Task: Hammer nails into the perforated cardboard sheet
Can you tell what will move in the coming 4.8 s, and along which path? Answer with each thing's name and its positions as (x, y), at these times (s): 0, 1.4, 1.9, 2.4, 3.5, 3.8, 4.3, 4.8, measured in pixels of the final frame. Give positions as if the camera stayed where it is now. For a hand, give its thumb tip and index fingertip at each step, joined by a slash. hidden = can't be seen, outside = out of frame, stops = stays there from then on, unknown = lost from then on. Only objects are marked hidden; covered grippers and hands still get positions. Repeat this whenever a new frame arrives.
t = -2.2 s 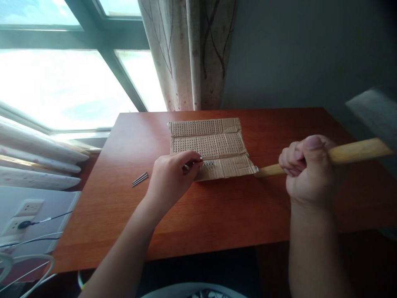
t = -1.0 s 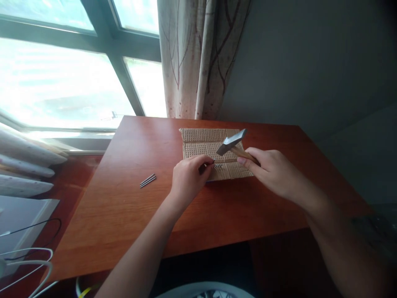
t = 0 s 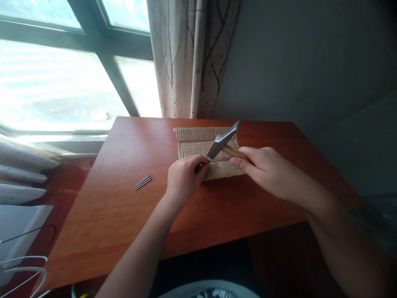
wooden-handled hammer: (239, 155) (240, 158) (236, 162) (232, 162) (298, 138) (297, 141) (304, 142) (312, 143)
left hand: (206, 166)/(208, 165) (204, 167)/(208, 164) (204, 169)/(206, 165) (204, 168)/(205, 164) (204, 169)/(206, 166) (204, 168)/(206, 165) (181, 158)/(183, 151) (149, 179)/(145, 182)
right hand: (231, 160)/(246, 172) (232, 162)/(243, 173) (227, 165)/(241, 176) (226, 166)/(240, 175) (276, 127)/(278, 146) (281, 129)/(278, 149) (285, 131)/(288, 154) (295, 132)/(293, 155)

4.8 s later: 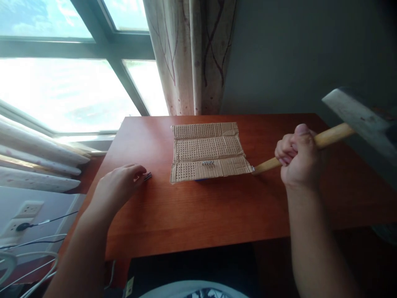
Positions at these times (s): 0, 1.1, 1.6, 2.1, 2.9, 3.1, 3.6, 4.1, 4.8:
wooden-handled hammer: (326, 138) (335, 143) (338, 143) (336, 143) (338, 143) (337, 143) (261, 145) (233, 150) (229, 154)
steel nail: (145, 175) (199, 159) (199, 158) (199, 159) (201, 160) stops
left hand: (148, 176)/(146, 178) (198, 161)/(199, 159) (197, 161)/(198, 159) (197, 161)/(198, 159) (198, 162)/(200, 160) (198, 162)/(199, 160) (197, 164)/(200, 163) stops
right hand: (303, 124)/(302, 153) (308, 128)/(308, 157) (308, 128)/(309, 156) (306, 129)/(309, 156) (307, 128)/(310, 156) (309, 127)/(308, 156) (250, 149)/(260, 162) (222, 156)/(244, 169) (220, 159)/(236, 172)

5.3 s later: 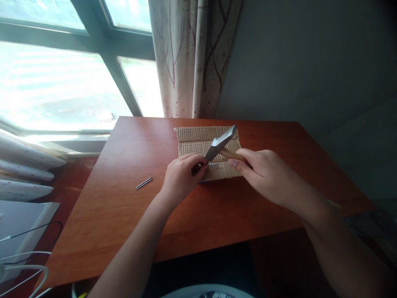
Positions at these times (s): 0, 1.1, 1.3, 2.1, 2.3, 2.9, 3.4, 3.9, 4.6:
wooden-handled hammer: (236, 156) (240, 155) (241, 155) (231, 162) (233, 161) (232, 163) (304, 141) (311, 141) (306, 148)
left hand: (203, 166)/(206, 166) (203, 172)/(206, 165) (203, 172)/(206, 165) (203, 173)/(205, 166) (203, 173)/(205, 165) (203, 173)/(205, 165) (198, 166)/(202, 163) (186, 157)/(191, 155) (151, 171)/(150, 168)
right hand: (230, 161)/(243, 173) (234, 159)/(249, 172) (232, 160)/(247, 172) (226, 166)/(240, 176) (226, 166)/(239, 176) (225, 166)/(239, 177) (279, 132)/(282, 150) (296, 131)/(288, 150) (270, 142)/(271, 143)

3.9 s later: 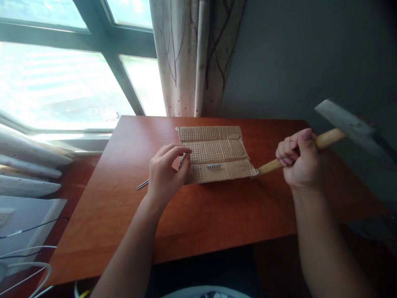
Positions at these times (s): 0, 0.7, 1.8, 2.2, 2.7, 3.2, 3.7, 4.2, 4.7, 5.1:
wooden-handled hammer: (323, 141) (316, 149) (321, 150) (338, 153) (333, 152) (337, 155) (330, 153) (331, 154) (303, 146) (253, 153)
steel nail: (143, 184) (143, 184) (143, 184) (148, 178) (179, 164) (206, 162) stops
left hand: (188, 156)/(192, 155) (152, 171)/(152, 167) (149, 180)/(147, 182) (147, 178)/(145, 182) (178, 169)/(174, 164) (201, 164)/(203, 162) (202, 165)/(204, 163) (201, 166)/(204, 163) stops
right hand: (306, 130)/(296, 150) (276, 142)/(277, 143) (295, 140)/(285, 140) (328, 144)/(297, 153) (322, 140)/(295, 155) (322, 143)/(296, 157) (316, 143)/(291, 157) (316, 143)/(292, 158) (282, 142)/(274, 154) (242, 157)/(252, 167)

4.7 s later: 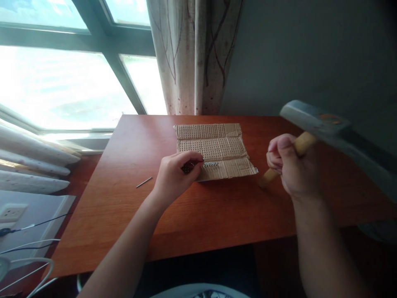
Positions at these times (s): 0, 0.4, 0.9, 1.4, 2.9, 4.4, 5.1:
wooden-handled hammer: (303, 143) (250, 151) (233, 157) (238, 153) (231, 157) (229, 162) (307, 136)
right hand: (280, 140)/(272, 152) (238, 156)/(249, 166) (226, 163)/(244, 173) (228, 160)/(247, 171) (225, 161)/(243, 171) (222, 167)/(235, 175) (291, 121)/(291, 145)

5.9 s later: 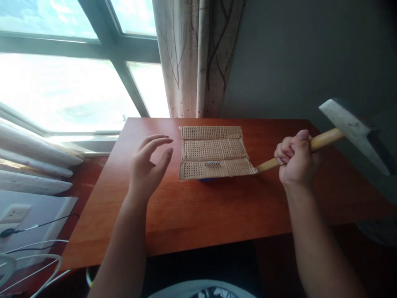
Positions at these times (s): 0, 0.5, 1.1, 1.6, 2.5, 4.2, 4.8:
wooden-handled hammer: (321, 142) (322, 143) (319, 147) (328, 149) (328, 147) hidden (235, 146)
steel nail: (150, 182) (153, 182) (158, 174) (205, 156) (204, 159) stops
left hand: (173, 152)/(175, 143) (156, 181)/(156, 181) (159, 176)/(156, 171) (201, 159)/(201, 156) (200, 160)/(201, 158) (200, 163)/(203, 163) (200, 163)/(203, 164)

